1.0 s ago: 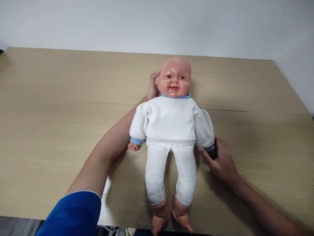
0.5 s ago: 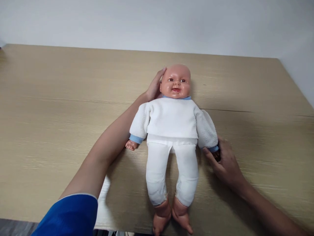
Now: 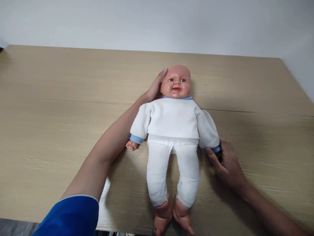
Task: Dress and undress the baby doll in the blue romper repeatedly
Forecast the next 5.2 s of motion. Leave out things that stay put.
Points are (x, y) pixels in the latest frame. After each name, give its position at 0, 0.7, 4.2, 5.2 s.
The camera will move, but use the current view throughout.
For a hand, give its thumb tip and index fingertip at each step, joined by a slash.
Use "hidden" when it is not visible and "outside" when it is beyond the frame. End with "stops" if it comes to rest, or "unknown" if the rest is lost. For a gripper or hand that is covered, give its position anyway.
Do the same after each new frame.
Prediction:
left hand: (168, 65)/(181, 76) (170, 67)/(180, 76) outside outside

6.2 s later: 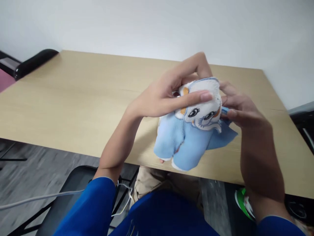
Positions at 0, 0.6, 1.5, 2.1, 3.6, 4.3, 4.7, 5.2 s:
blue romper with elephant bib: (191, 126) (184, 114) (188, 109) (189, 100) (175, 150) (177, 141) (172, 146) (171, 144)
left hand: (212, 96)/(203, 92) (204, 69)/(195, 73) unknown
right hand: (221, 118)/(203, 102) (190, 123)/(188, 117) (188, 108)/(185, 108) (191, 98)/(182, 94) (176, 150)/(181, 149) (178, 139)/(186, 141) (170, 143)/(174, 144) (172, 146)/(172, 138)

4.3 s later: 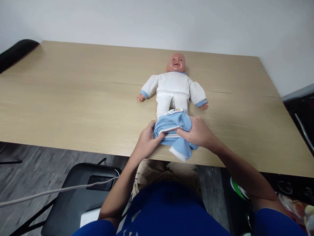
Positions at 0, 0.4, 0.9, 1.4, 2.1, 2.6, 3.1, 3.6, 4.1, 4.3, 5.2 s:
blue romper with elephant bib: (174, 131) (170, 137) (169, 136) (168, 126) (177, 128) (180, 128) (181, 126) (183, 124) (185, 122) (184, 121) (184, 134)
left hand: (165, 131)/(162, 129) (161, 140)/(158, 138) (159, 135)/(160, 127) (155, 124)/(156, 120) (185, 123)/(178, 116) (181, 135)/(177, 130) (177, 131)/(171, 128) (174, 133)/(174, 127) (178, 133)/(179, 128) (178, 135)/(181, 128) (181, 134)/(185, 122)
right hand: (175, 129)/(184, 131) (167, 134)/(172, 135) (170, 137)/(169, 129) (171, 130)/(171, 122) (187, 129)/(182, 121) (188, 124)/(187, 126) (195, 119)/(187, 119) (195, 121)/(187, 120) (198, 119)/(189, 124) (199, 124)/(193, 129) (188, 141)/(190, 140)

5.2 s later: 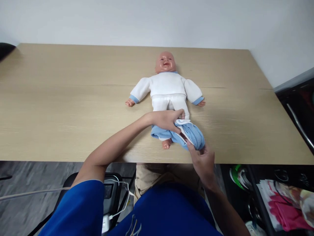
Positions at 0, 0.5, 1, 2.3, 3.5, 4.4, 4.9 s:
blue romper with elephant bib: (182, 134) (180, 136) (178, 126) (172, 118) (170, 116) (169, 111) (170, 110)
left hand: (179, 134)/(182, 121) (178, 136)/(182, 120) (179, 128)/(180, 122) (158, 109)/(155, 110) (153, 104)/(150, 106) (155, 99)/(151, 100) (150, 94)/(151, 97)
right hand: (186, 141)/(188, 139) (188, 140)/(185, 137) (191, 129)/(192, 122) (182, 107)/(183, 106) (184, 106)/(187, 108) (185, 95)/(184, 100) (185, 95)/(183, 99)

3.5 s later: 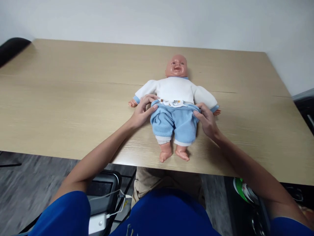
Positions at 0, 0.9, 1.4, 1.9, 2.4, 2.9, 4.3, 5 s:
blue romper with elephant bib: (175, 120) (175, 114) stops
left hand: (159, 106)/(156, 107) (161, 100)/(157, 101) (156, 95)/(156, 98) (162, 90)/(159, 93) (158, 96)/(155, 99) (158, 93)/(157, 96) (153, 93)/(153, 94) (152, 100)/(151, 96)
right hand: (192, 110)/(194, 113) (193, 99)/(191, 103) (193, 98)/(190, 102) (191, 98)/(195, 98) (192, 99)/(193, 104) unknown

